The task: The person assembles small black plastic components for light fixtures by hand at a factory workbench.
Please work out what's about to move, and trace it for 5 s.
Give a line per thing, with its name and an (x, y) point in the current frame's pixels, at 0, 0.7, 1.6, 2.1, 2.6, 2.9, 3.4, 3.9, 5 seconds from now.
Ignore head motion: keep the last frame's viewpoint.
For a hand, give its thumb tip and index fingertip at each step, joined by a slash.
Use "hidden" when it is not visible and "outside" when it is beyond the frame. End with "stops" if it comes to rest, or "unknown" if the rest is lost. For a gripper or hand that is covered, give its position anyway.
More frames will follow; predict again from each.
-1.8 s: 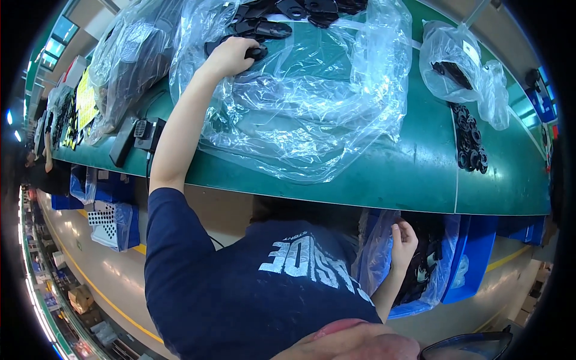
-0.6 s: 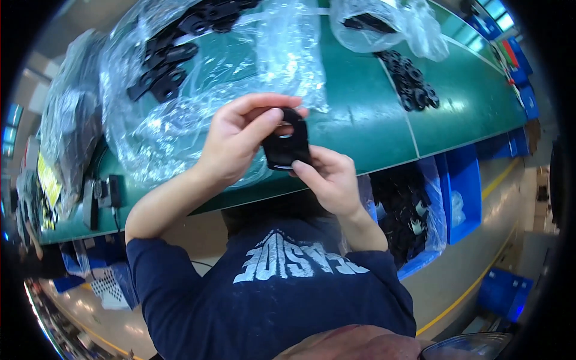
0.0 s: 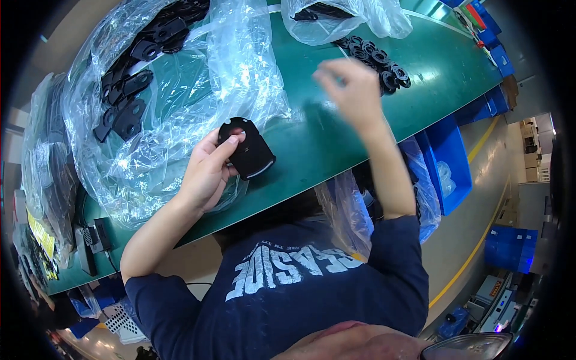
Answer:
black plastic plate with round hole: (248, 149) (266, 151) (272, 164) (272, 166) (270, 167) (272, 167) (269, 163) (267, 161) (271, 168)
black round plastic insert: hidden (302, 86) (266, 143) (270, 149) (268, 150) (270, 150) (266, 146) (263, 144) (269, 148)
thin black C-shaped ring: hidden hidden hidden hidden hidden (315, 41) (320, 108) (308, 115) (268, 148)
left hand: (234, 136)/(242, 128) (248, 133)/(261, 129) (256, 150)/(267, 135) (262, 152)/(271, 141) (262, 154)/(271, 142) (261, 153)/(270, 141) (255, 145)/(265, 138) (252, 145)/(263, 138) (259, 152)/(273, 145)
right hand: (319, 83)/(324, 75) (315, 98)/(313, 89) (273, 140)/(270, 131) (315, 17)/(318, 14) (311, 16)/(315, 12) (324, 40)/(323, 35) (327, 115)/(339, 118) (307, 124)/(313, 94) (271, 149)/(267, 124)

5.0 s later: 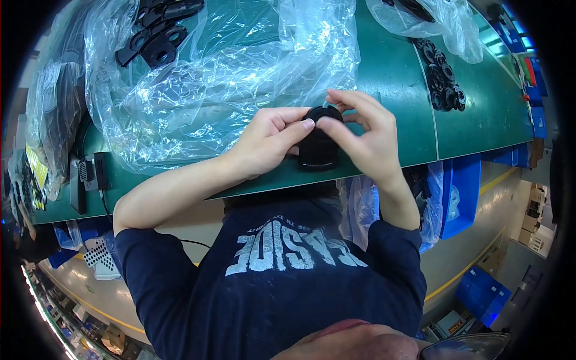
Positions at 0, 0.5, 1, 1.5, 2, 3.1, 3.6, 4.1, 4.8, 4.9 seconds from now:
black plastic plate with round hole: (320, 142) (321, 150) (323, 141) (322, 143) (320, 138) (315, 159) (324, 146) (318, 150) (330, 155) (328, 158)
thin black C-shaped ring: (324, 120) (327, 131) (325, 122) (323, 126) (322, 121) (316, 138) (327, 127) (324, 134) stops
left hand: (313, 122)/(326, 118) (315, 127)/(326, 130) (315, 131)/(324, 119) (315, 141)/(324, 124) (315, 138)/(323, 107) (314, 131)/(319, 125) (320, 138)/(327, 119) (317, 144)/(326, 123) (318, 136)/(327, 121) (316, 134)/(325, 124)
right hand: (327, 122)/(331, 94) (323, 120)/(319, 115) (333, 141)/(340, 104) (328, 140)/(339, 102) (339, 125)/(344, 108) (325, 134)/(322, 130) (338, 124)/(343, 112) (335, 138)/(339, 119) (339, 133)/(342, 128) (335, 137)/(337, 132)

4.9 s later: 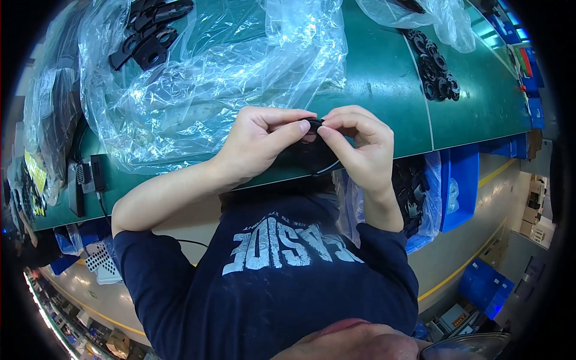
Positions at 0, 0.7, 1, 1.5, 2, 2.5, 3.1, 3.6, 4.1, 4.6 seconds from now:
black plastic plate with round hole: (319, 150) (315, 158) (315, 162) (317, 162) (315, 160) (323, 140) (326, 137) (327, 137) (328, 136) (322, 141)
thin black C-shaped ring: (313, 126) (311, 136) (309, 142) (309, 143) (308, 142) (320, 121) (321, 119) (322, 119) (323, 117) (319, 123)
left hand: (305, 127)/(314, 117) (306, 130)/(311, 128) (305, 131)/(311, 128) (306, 129)/(313, 129) (306, 128)/(313, 127) (310, 132)/(319, 125) (310, 130)/(318, 117) (311, 134)/(322, 120) (311, 132)/(321, 119) (307, 116)/(316, 115)
right hand: (324, 129)/(326, 124) (320, 132)/(317, 128) (316, 134)/(313, 134) (318, 129)/(313, 130) (316, 126)/(312, 129) (336, 110)/(335, 94) (331, 117)/(328, 100) (337, 108)/(334, 95) (334, 113)/(338, 91) (330, 137)/(325, 109)

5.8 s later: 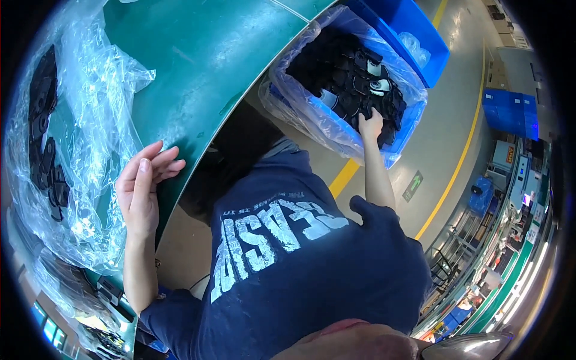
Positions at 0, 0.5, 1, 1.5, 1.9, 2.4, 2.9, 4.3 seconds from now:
black plastic plate with round hole: (60, 193) (60, 193) (60, 193) (67, 184) (44, 210) (60, 185) (69, 187) (93, 184)
black plastic plate with notched hole: hidden hidden hidden hidden hidden hidden (86, 167) (64, 167)
left hand: (140, 159)/(160, 142) (153, 160)/(167, 144) (131, 172)/(117, 147) (72, 185)/(62, 174) (41, 208)/(37, 204) (53, 199)/(59, 192) (59, 200)/(67, 193) (76, 185)/(79, 175)
right hand: (362, 114)/(373, 106) (360, 106)/(375, 102) (319, 86)/(327, 69) (294, 86)/(290, 75) (286, 96)/(277, 89) (105, 176)/(87, 170) (90, 178)/(86, 161) (145, 31)/(144, 28)

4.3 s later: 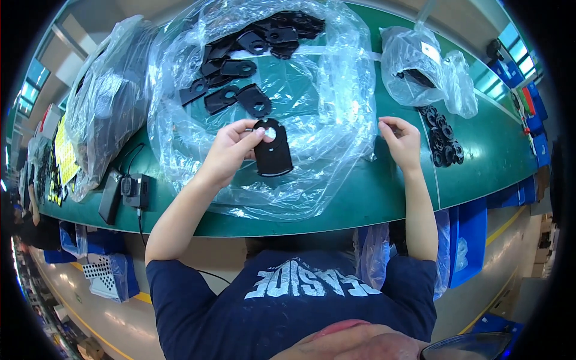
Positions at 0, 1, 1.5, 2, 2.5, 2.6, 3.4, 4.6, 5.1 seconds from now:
black plastic plate with round hole: (271, 148) (276, 161) (283, 171) (284, 174) (303, 179) stops
black round plastic insert: hidden hidden hidden (429, 113) (302, 166) (301, 166) (293, 167) stops
thin black C-shaped ring: hidden hidden hidden hidden hidden hidden hidden (392, 109) (385, 158)
left hand: (261, 130)/(267, 128) (255, 139)/(264, 138) (266, 152)/(274, 150) (269, 156)/(278, 153) (293, 173)/(302, 159) (293, 172)/(301, 160) (288, 171)/(294, 165) (290, 173)/(297, 167) (287, 167)/(297, 163)
right hand: (381, 124)/(380, 120) (410, 109)/(412, 104) (426, 118)/(430, 115) (430, 114)/(430, 113) (316, 163)/(315, 160) (314, 162)/(313, 158) (396, 86)/(397, 83) (402, 110)/(401, 105) (390, 171)/(396, 151)

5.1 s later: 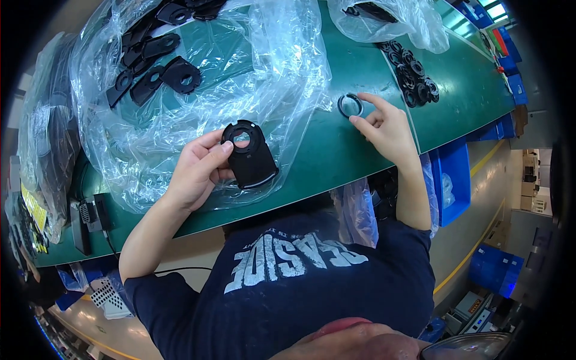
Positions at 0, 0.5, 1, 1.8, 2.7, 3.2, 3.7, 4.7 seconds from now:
black plastic plate with round hole: (249, 156) (252, 158) (259, 159) (256, 165) (262, 174) (247, 153) (247, 154) (243, 148)
black round plastic insert: (242, 139) (245, 140) (254, 142) (253, 149) (245, 140) (240, 135) stops
thin black C-shaped ring: (350, 106) (350, 107) (258, 144) (254, 149) (261, 155) (241, 136) stops
left hand: (230, 142)/(243, 133) (233, 146)/(245, 134) (238, 148)/(257, 133) (244, 154)/(258, 142) (247, 157)/(261, 150) (241, 153)/(244, 132) (240, 156)/(243, 136) (235, 156)/(234, 131)
right hand: (358, 121)/(363, 97) (348, 114)/(357, 84) (263, 160)/(261, 118) (258, 157)/(249, 123) (256, 148)/(249, 139) (257, 148)/(246, 118) (257, 147)/(259, 130) (258, 146)/(259, 135)

